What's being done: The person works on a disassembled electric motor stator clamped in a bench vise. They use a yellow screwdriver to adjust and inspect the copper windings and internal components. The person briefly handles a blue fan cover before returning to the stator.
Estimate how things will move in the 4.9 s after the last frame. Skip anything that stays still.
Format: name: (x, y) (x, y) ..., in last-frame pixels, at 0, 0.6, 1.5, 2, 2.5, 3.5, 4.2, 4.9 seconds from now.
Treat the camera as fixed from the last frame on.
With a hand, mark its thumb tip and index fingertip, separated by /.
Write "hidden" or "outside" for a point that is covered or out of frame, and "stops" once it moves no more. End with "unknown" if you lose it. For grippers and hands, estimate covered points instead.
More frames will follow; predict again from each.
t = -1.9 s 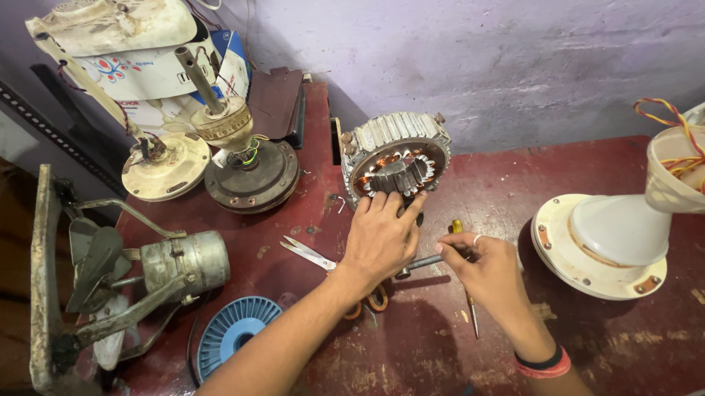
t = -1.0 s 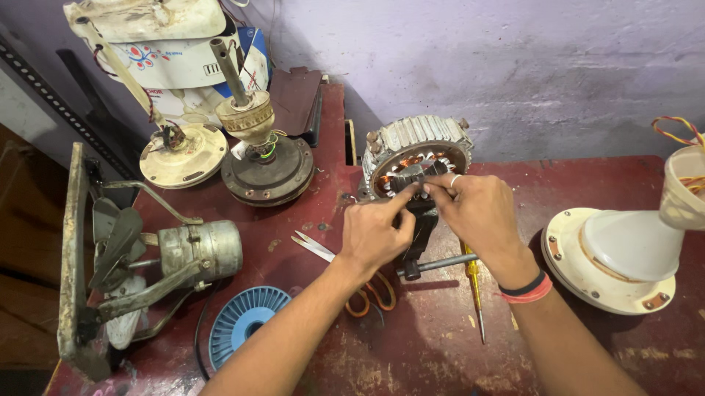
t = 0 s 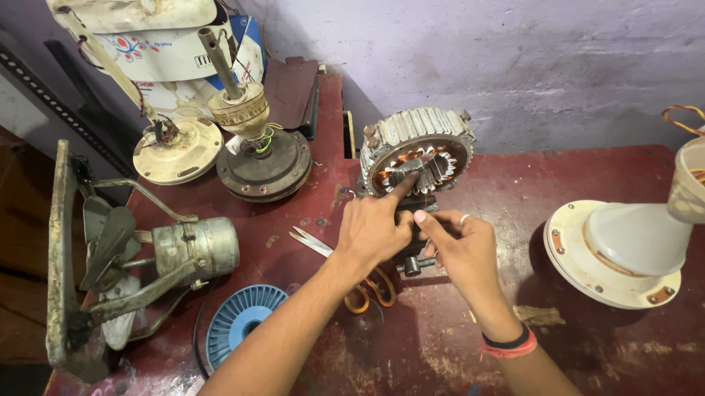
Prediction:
left hand: (404, 213)/(414, 172) (352, 198)/(358, 189) (346, 176)/(362, 161) (347, 177)/(362, 160) (323, 138)/(361, 144) (366, 120)/(399, 133) (357, 110)/(389, 122) (296, 377)/(271, 268)
right hand: (422, 218)/(422, 222) (433, 202)/(438, 196) (435, 193)/(432, 146) (434, 189)/(430, 148) (436, 221)/(431, 221) (418, 196)/(423, 204) (418, 190)/(417, 208) (449, 289)/(447, 280)

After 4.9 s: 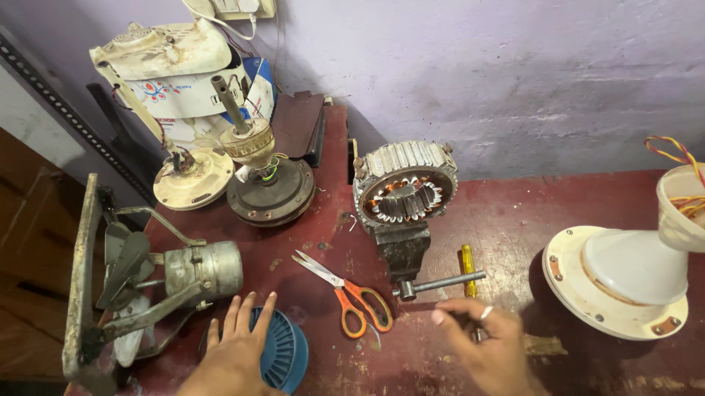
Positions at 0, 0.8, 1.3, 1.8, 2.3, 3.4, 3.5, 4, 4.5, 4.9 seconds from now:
blue wire spool: (272, 346) (382, 340) (383, 338) (354, 300) (275, 267) (239, 271) (276, 266) (305, 306) (194, 280) (172, 316)
left hand: outside/(269, 289) (352, 393)/(366, 243) (338, 395)/(372, 246) (325, 344)/(322, 222) (256, 296)/(237, 218) (176, 295)/(197, 211) (211, 292)/(236, 202) (228, 315)/(290, 212) (116, 302)/(156, 222) (107, 348)/(129, 234)
right hand: (438, 316)/(437, 307) (404, 319)/(384, 283) (409, 309)/(374, 285) (463, 292)/(446, 286) (486, 291)/(477, 290) (507, 306)/(496, 229) (464, 323)/(469, 220) (435, 335)/(428, 326) (630, 250)/(643, 284) (636, 256)/(651, 278)

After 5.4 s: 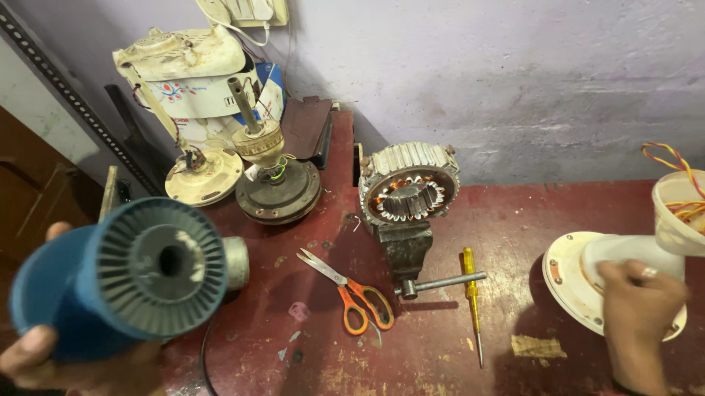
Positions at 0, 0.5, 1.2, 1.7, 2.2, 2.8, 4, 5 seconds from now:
blue wire spool: (119, 280) (282, 254) (269, 316) (292, 307) (300, 308) (286, 307) stops
left hand: (37, 325)/(69, 234) (207, 267)/(252, 184) (248, 337)/(238, 260) (320, 313)/(282, 262) (334, 315)/(300, 255) (412, 233)/(407, 230) (414, 243)/(401, 253) (413, 241)/(404, 234)
right hand: (600, 262)/(602, 280) (411, 309)/(442, 204) (470, 331)/(458, 338) (449, 328)/(442, 305) (490, 276)/(489, 263) (455, 237)/(465, 205) (425, 265)/(432, 227) (436, 244)/(446, 224)

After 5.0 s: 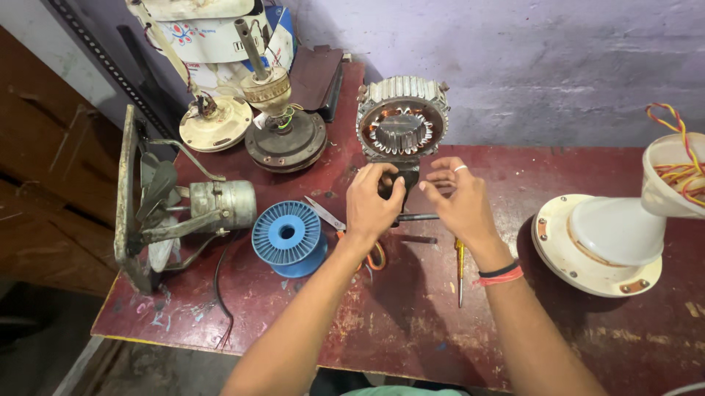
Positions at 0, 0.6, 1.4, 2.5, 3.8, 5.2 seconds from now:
left hand: (401, 180)/(393, 173) (395, 165)/(390, 164) (394, 157)/(387, 154) (398, 159)/(399, 143) (403, 161)/(396, 130) (399, 172)/(389, 128)
right hand: (423, 185)/(434, 167) (416, 173)/(419, 166) (408, 180)/(414, 159) (407, 174)/(419, 149) (412, 158)/(416, 157) (426, 173)/(467, 143)

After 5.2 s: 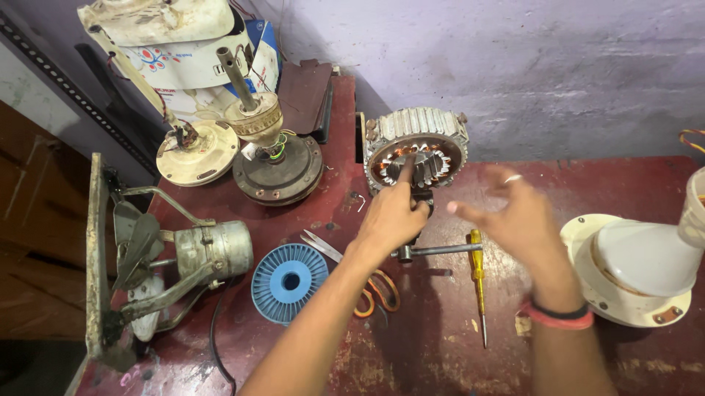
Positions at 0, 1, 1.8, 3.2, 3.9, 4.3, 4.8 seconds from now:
left hand: (422, 206)/(404, 155) (449, 235)/(438, 224) (457, 207)/(457, 230) (412, 320)/(401, 346) (361, 367)/(369, 315) (364, 298)/(366, 306) (402, 312)/(400, 320)
right hand: (453, 207)/(493, 170) (431, 189)/(435, 148) (442, 179)/(438, 154) (432, 188)/(433, 149) (459, 186)/(460, 147) (490, 244)/(497, 243) (425, 268)/(432, 263)

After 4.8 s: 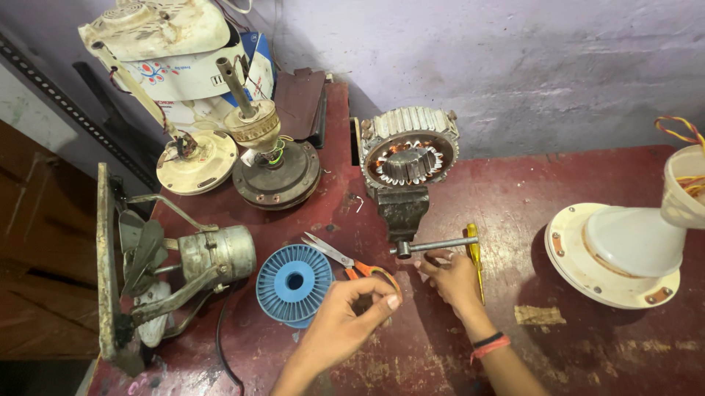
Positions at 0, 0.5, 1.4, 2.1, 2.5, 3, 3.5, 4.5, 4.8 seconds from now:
yellow screwdriver: (476, 264) (470, 267) (433, 248) (489, 292) (472, 281) (447, 265) (437, 250) hidden hidden
left hand: (397, 299)/(397, 308) (391, 289)/(393, 300) (376, 284)/(382, 257) (407, 242)/(429, 199) (404, 247)/(423, 207) (392, 237)/(400, 196) (385, 237)/(404, 194) (386, 227)/(398, 196) (387, 233)/(393, 216)
right hand: (420, 262)/(426, 258) (482, 245)/(476, 249) (432, 208)/(442, 205) (429, 238)/(434, 235) (430, 211)/(431, 205) (415, 171)/(417, 165) (409, 177)/(416, 160) (417, 175)/(421, 175) (414, 174)/(420, 172)

